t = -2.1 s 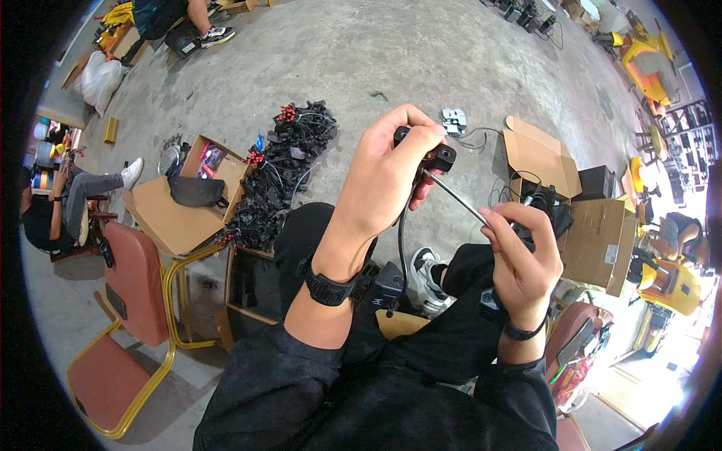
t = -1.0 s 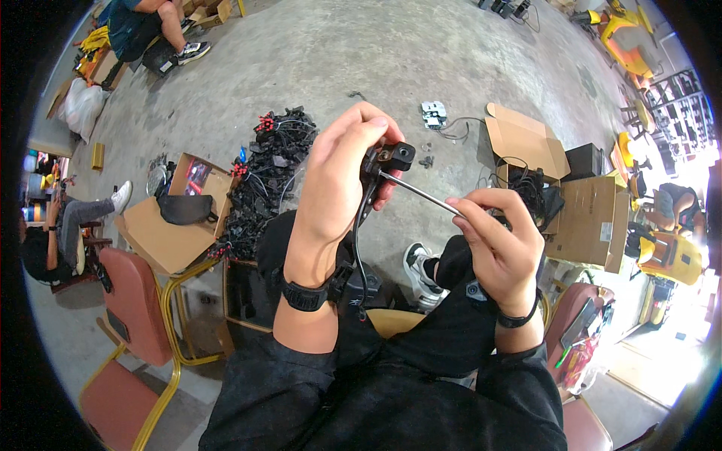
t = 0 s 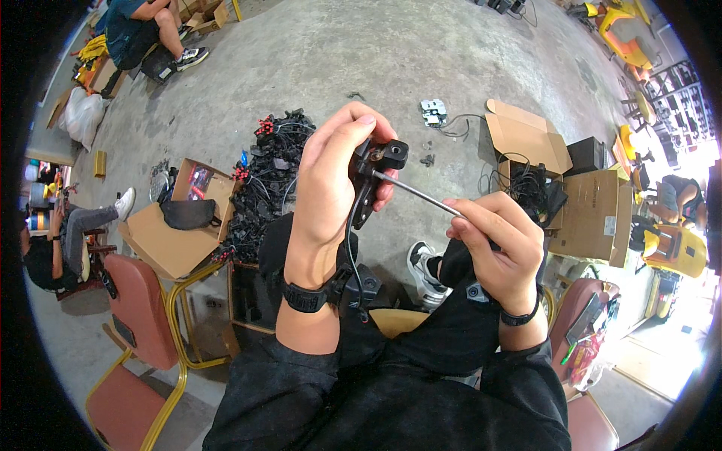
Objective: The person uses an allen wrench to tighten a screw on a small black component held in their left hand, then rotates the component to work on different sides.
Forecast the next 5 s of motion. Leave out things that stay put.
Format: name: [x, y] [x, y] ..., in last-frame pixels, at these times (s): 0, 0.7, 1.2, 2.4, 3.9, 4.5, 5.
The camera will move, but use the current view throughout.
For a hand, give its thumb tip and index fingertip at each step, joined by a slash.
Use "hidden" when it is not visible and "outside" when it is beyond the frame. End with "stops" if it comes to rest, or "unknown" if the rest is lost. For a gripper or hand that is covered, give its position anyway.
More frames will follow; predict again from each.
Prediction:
long metal allen wrench: [438, 204] [441, 202] [445, 198] [438, 212] [428, 220] [413, 244] [412, 236]
left hand: [365, 118]/[388, 141] [372, 118]/[392, 140] [384, 121]/[400, 142] [369, 124]/[392, 144] [366, 117]/[388, 138] [353, 109]/[385, 136] [360, 114]/[394, 138]
right hand: [456, 223]/[453, 202] [457, 221]/[453, 202] [465, 215]/[455, 206] [454, 227]/[452, 209] [440, 236]/[429, 220] [412, 254]/[408, 233] [415, 245]/[415, 227]

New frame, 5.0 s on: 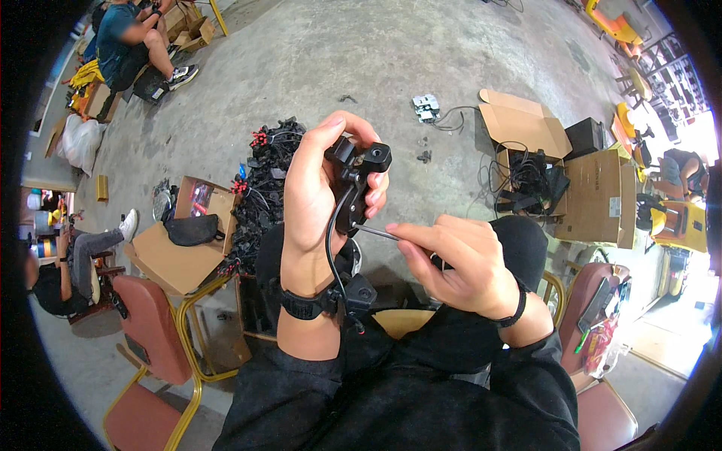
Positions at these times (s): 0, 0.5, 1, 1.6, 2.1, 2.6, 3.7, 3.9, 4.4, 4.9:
long metal allen wrench: [399, 238] [403, 233] [395, 243] [392, 241] [388, 233] [391, 229] [389, 233] [388, 232] [389, 232] [394, 221]
left hand: [332, 120]/[370, 140] [300, 136]/[344, 150] [321, 115]/[368, 136] [324, 118]/[371, 140] [308, 110]/[369, 126] [307, 111]/[367, 122] [333, 111]/[380, 131] [336, 111]/[378, 133] [331, 114]/[377, 129] [334, 111]/[377, 124]
right hand: [404, 247]/[400, 229] [402, 247]/[386, 221] [411, 248]/[391, 233] [415, 246]/[393, 232] [426, 258]/[396, 229] [429, 251]/[398, 226] [430, 255]/[397, 230] [433, 267]/[398, 231] [433, 267]/[399, 228] [420, 243]/[397, 217]

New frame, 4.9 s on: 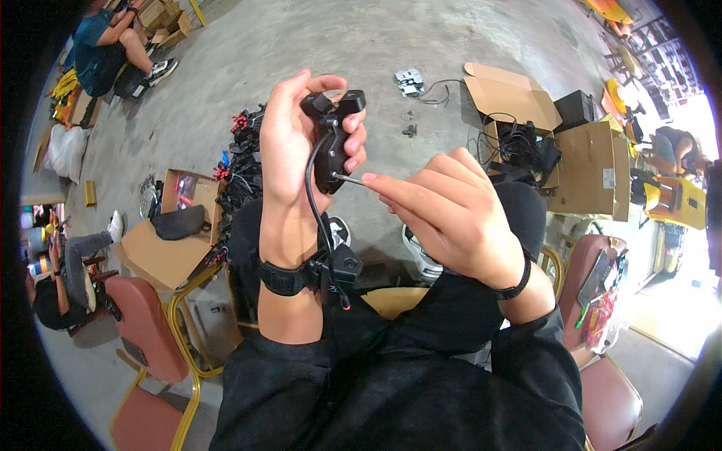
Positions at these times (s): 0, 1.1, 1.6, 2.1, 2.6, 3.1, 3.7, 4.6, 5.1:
small black component with cable: [331, 139] [278, 147] [279, 139] [284, 131] [295, 126] [293, 127] [298, 124] [310, 130] [346, 148]
long metal allen wrench: [373, 186] [338, 211] [361, 434] [346, 430] [325, 422] [293, 398] hidden hidden [410, 199]
left hand: [302, 73]/[349, 84] [243, 108]/[281, 100] [253, 104]/[280, 100] [260, 99]/[290, 96] [273, 92]/[304, 93] [274, 93]/[305, 95] [280, 91]/[311, 95] [291, 87]/[321, 93] [329, 115]/[352, 109]
right hand: [404, 210]/[375, 180] [338, 221]/[321, 205] outside [392, 429]/[391, 427] [391, 426]/[351, 430] [374, 413]/[281, 430] [330, 403]/[268, 385] [486, 412]/[438, 403] [419, 205]/[416, 193]

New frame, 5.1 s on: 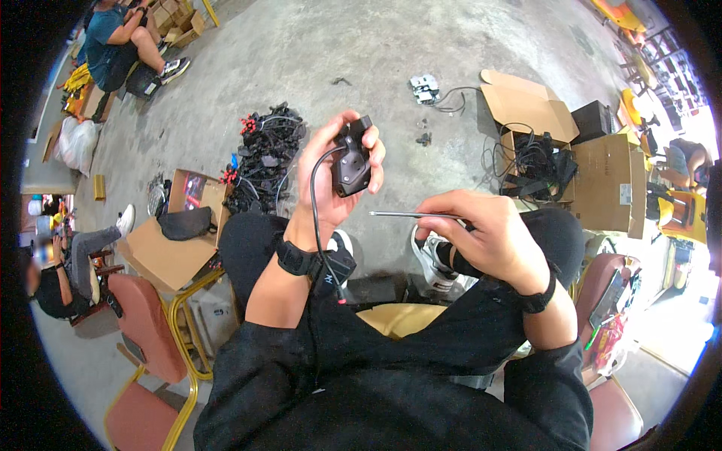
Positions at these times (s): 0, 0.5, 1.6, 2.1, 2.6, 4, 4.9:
small black component with cable: [352, 156] [332, 189] [347, 200] [340, 204] [337, 204] [335, 207] [346, 204]
long metal allen wrench: [420, 215] [379, 206] [381, 237] [379, 239] [382, 233] [385, 233] [379, 230]
left hand: [334, 120]/[359, 114] [318, 154]/[345, 148] [345, 169]/[364, 169] [333, 168]/[358, 168] [332, 171]/[353, 171] [332, 178]/[351, 177] [348, 175]/[364, 177]
right hand: [428, 223]/[426, 209] [395, 219]/[383, 206] [401, 252]/[377, 229] [387, 247]/[371, 231] [389, 245]/[378, 230] [394, 242]/[378, 231] [408, 243]/[376, 221]

